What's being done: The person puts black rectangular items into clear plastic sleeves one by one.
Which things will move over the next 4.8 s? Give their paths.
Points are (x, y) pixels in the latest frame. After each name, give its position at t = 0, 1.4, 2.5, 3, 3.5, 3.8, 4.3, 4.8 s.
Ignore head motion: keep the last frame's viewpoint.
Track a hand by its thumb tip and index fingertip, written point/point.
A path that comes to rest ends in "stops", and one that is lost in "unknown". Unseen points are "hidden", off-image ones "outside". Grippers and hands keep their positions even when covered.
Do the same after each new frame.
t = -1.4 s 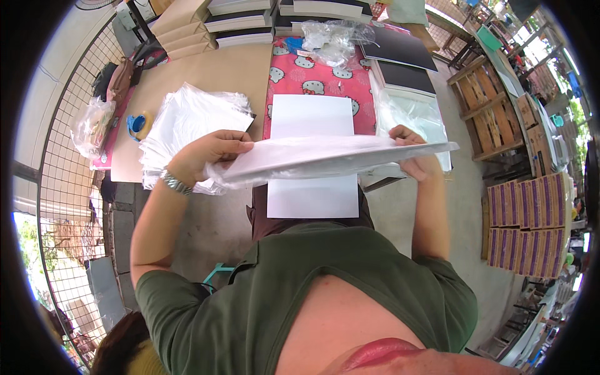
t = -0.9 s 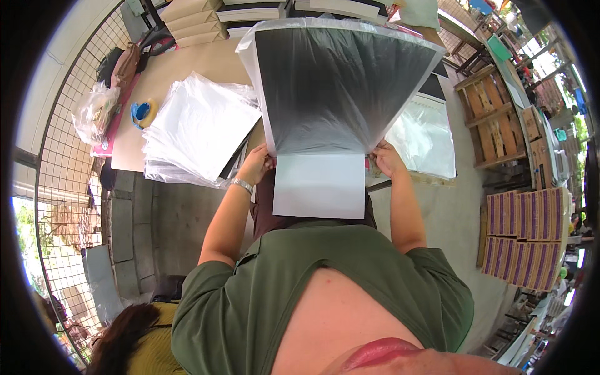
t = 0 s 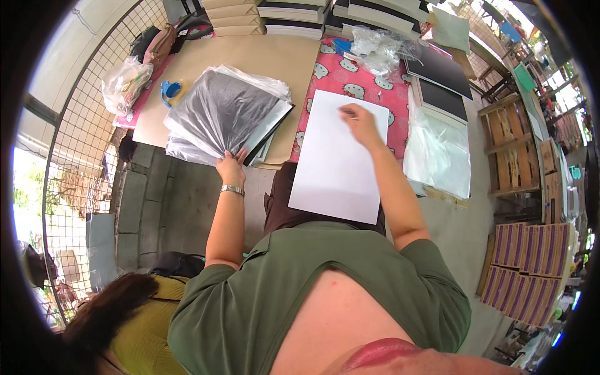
black and white board in clear plastic sleeve: (228, 112) (240, 108) stops
clear plastic sleeve: hidden (446, 154) (378, 169) (359, 169) (361, 190) (339, 182) (381, 165) (350, 154)
left hand: (227, 152)/(222, 156) (305, 146)/(309, 143) (361, 136)/(363, 130) (334, 129)/(340, 134) (326, 158)/(322, 172) (287, 129)/(297, 137) (284, 168)/(293, 165) (286, 126)/(298, 127)
right hand: (343, 115)/(341, 109) (415, 159)/(418, 158) (390, 135)/(387, 137) (359, 159)/(354, 161) (377, 138)/(358, 140) (406, 214)/(392, 208) (416, 142)/(405, 145) (412, 153)/(402, 151)

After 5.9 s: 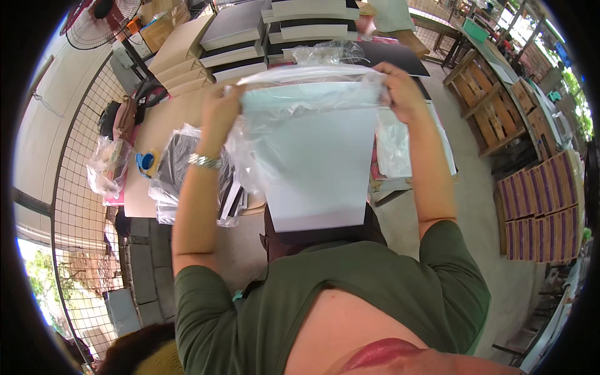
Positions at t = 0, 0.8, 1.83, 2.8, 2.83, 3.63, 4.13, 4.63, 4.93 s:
black and white rectangular board: (314, 155) (320, 143) (193, 171) (198, 170) stops
clear plastic sleeve: (309, 98) (320, 138) (191, 172) (196, 170) stops
clear plastic sleeve: hidden (283, 225) (252, 208) (308, 175) (310, 174) (296, 214) (321, 178) (314, 142) (320, 131)
left hand: (244, 89)/(242, 101) (271, 192)/(274, 194) (204, 208)/(201, 210) (293, 178)/(282, 159) (293, 178)/(281, 160) (231, 187)/(249, 171) (255, 190)/(267, 188) (257, 146)/(266, 145) (284, 128)/(279, 128)
right hand: (376, 78)/(367, 74) (373, 178)/(369, 166) (299, 165)/(297, 150) (333, 133)/(330, 125) (334, 131)/(332, 122) (349, 214)/(338, 213) (372, 142)/(361, 145) (360, 127)/(353, 112) (355, 128)/(358, 123)

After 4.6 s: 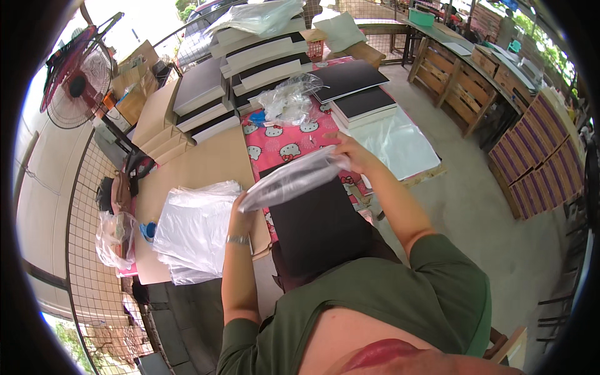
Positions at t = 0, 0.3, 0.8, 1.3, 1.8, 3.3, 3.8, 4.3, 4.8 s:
black and white rectangular board: (314, 216) (314, 216) (315, 217) (336, 185) (345, 272) (216, 218) (242, 226) stops
clear plastic sleeve: (295, 178) (304, 164) (290, 162) (316, 166) (358, 276) (206, 218) (230, 224) stops
clear plastic sleeve: hidden hidden hidden hidden hidden (395, 149) (394, 150) (360, 206) (341, 222)
left hand: (247, 195)/(255, 192) (269, 172)/(265, 173) (256, 168)/(257, 171) (214, 185)/(219, 198) (280, 260)/(282, 263) (228, 252)/(222, 254) (266, 232)/(257, 224) (328, 226)/(326, 228) (318, 231)/(317, 227)
right hand: (334, 152)/(325, 140) (334, 153)/(336, 148) (315, 141)/(319, 140) (376, 114)/(359, 108) (388, 225)/(380, 217) (378, 175)/(381, 169) (368, 179)/(374, 175) (345, 213)/(347, 208) (332, 191)/(329, 194)

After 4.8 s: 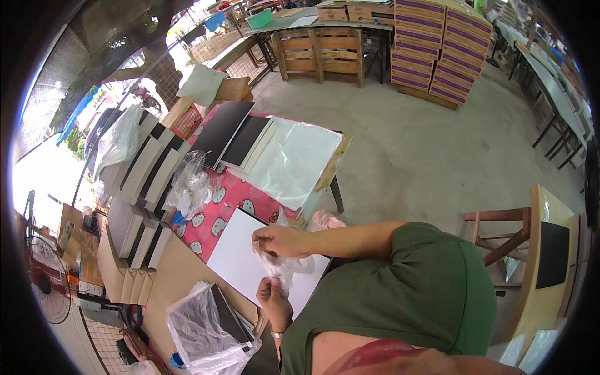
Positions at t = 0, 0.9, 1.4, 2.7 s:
clear plastic sleeve: (284, 262) (243, 283) (237, 279) (204, 236)
left hand: (273, 282)/(271, 279) (210, 311)/(217, 297) (223, 311)/(225, 292) (169, 270)/(174, 270)
right hand: (255, 247)/(256, 251) (248, 217)/(242, 220) (228, 204)/(223, 198) (212, 189)/(216, 190)

